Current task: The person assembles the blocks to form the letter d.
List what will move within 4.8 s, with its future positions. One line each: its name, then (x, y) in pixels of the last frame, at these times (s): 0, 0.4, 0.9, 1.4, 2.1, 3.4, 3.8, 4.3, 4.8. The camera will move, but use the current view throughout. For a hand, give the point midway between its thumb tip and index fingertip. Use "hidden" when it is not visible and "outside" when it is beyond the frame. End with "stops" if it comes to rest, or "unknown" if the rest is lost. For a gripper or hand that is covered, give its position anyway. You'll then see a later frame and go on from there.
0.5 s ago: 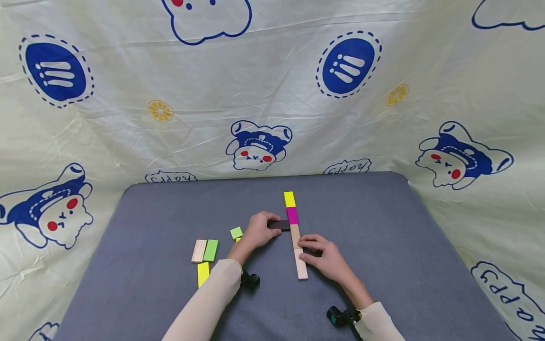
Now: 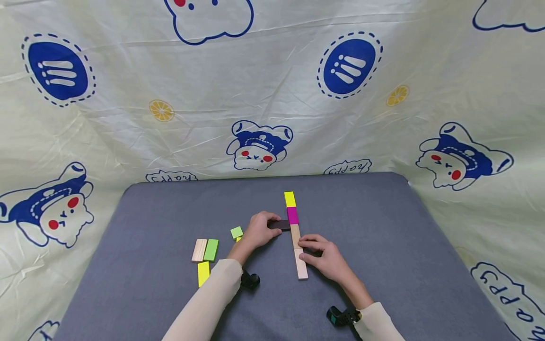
green rectangular block: (230, 276) (230, 276) (230, 276) (230, 276) (230, 276) (228, 276) (228, 275) (227, 268) (236, 261)
left hand: (291, 224) (291, 224) (291, 223) (279, 230) (259, 240) (244, 272) (242, 272) (244, 264) (252, 256)

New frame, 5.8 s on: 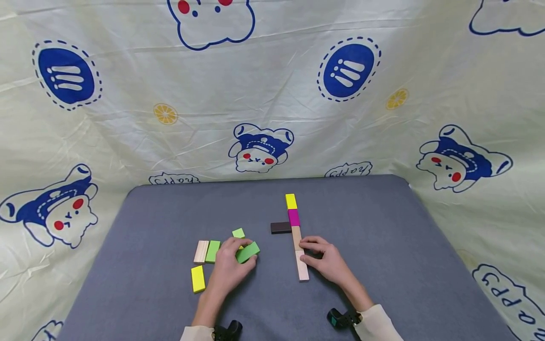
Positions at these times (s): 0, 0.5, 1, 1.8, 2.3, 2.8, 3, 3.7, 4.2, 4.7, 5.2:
green rectangular block: (248, 252) (251, 251) (254, 245) (258, 232) stops
small yellow cube: hidden hidden hidden hidden hidden hidden hidden hidden hidden (242, 241) (219, 236)
left hand: (263, 248) (267, 246) (270, 240) (272, 229) (274, 228) (274, 229) (274, 228) (275, 228) (275, 229) (260, 233) (240, 231)

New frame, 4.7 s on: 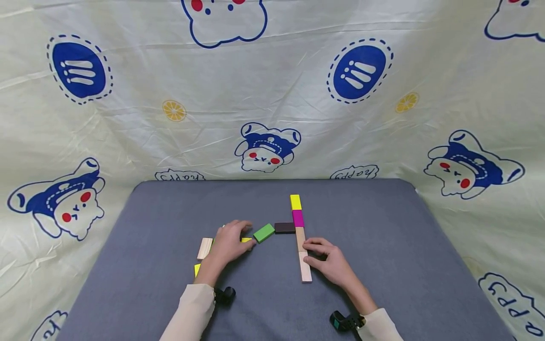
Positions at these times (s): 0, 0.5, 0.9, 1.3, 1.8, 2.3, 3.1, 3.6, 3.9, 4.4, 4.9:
pale wooden block: (204, 248) (204, 248) (204, 248) (201, 249) (189, 245) (190, 248) (193, 244) (208, 243) (220, 242) (240, 246) (247, 250)
small yellow cube: (246, 241) (224, 234) stops
left hand: (264, 232) (244, 230) (226, 236) (218, 246) (198, 244) (202, 246) (205, 244) (220, 244) (232, 241) (251, 245) (258, 249)

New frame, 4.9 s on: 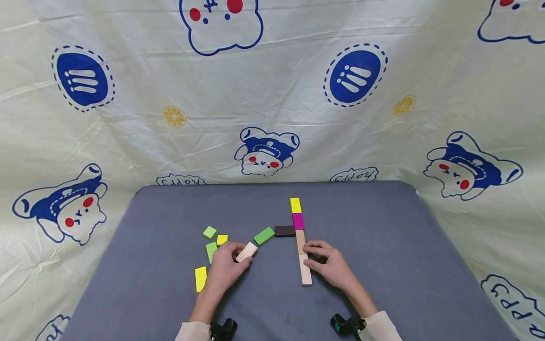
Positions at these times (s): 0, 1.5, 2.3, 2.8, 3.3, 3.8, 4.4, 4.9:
left hand: (258, 252) (260, 249) (261, 250) (248, 257) (228, 268) (221, 273) (215, 276) (217, 279)

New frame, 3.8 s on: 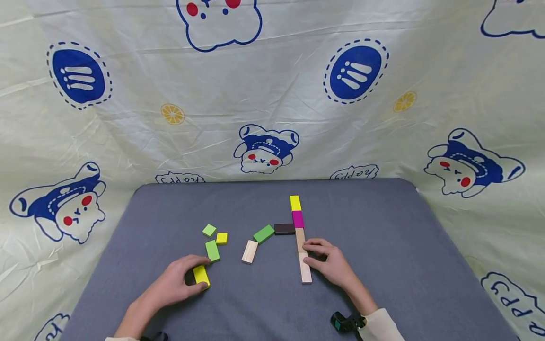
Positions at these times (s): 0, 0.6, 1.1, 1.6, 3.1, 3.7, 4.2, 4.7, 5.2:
yellow rectangular block: (201, 277) (201, 278) (202, 279) (204, 281) (221, 275) (226, 274) (237, 273) (248, 279) (251, 284)
left hand: (220, 271) (214, 274) (216, 277) (219, 281) (236, 275) (241, 274) (252, 273) (262, 279) (265, 283)

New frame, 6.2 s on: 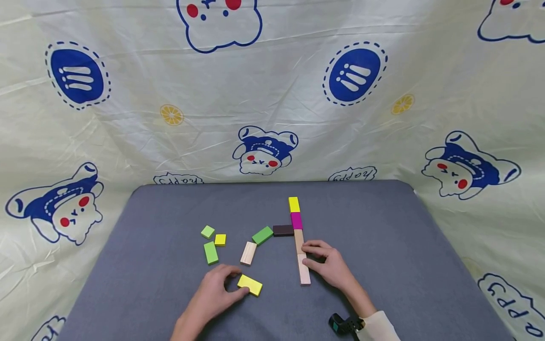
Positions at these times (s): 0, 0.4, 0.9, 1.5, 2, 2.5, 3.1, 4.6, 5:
light green rectangular block: (210, 252) (210, 252) (210, 252) (210, 252) (210, 252) (211, 253) (209, 252) (219, 251) (242, 262)
left hand: (256, 279) (255, 280) (255, 274) (256, 272) (245, 263) (226, 249) (221, 248) (229, 252) (251, 263)

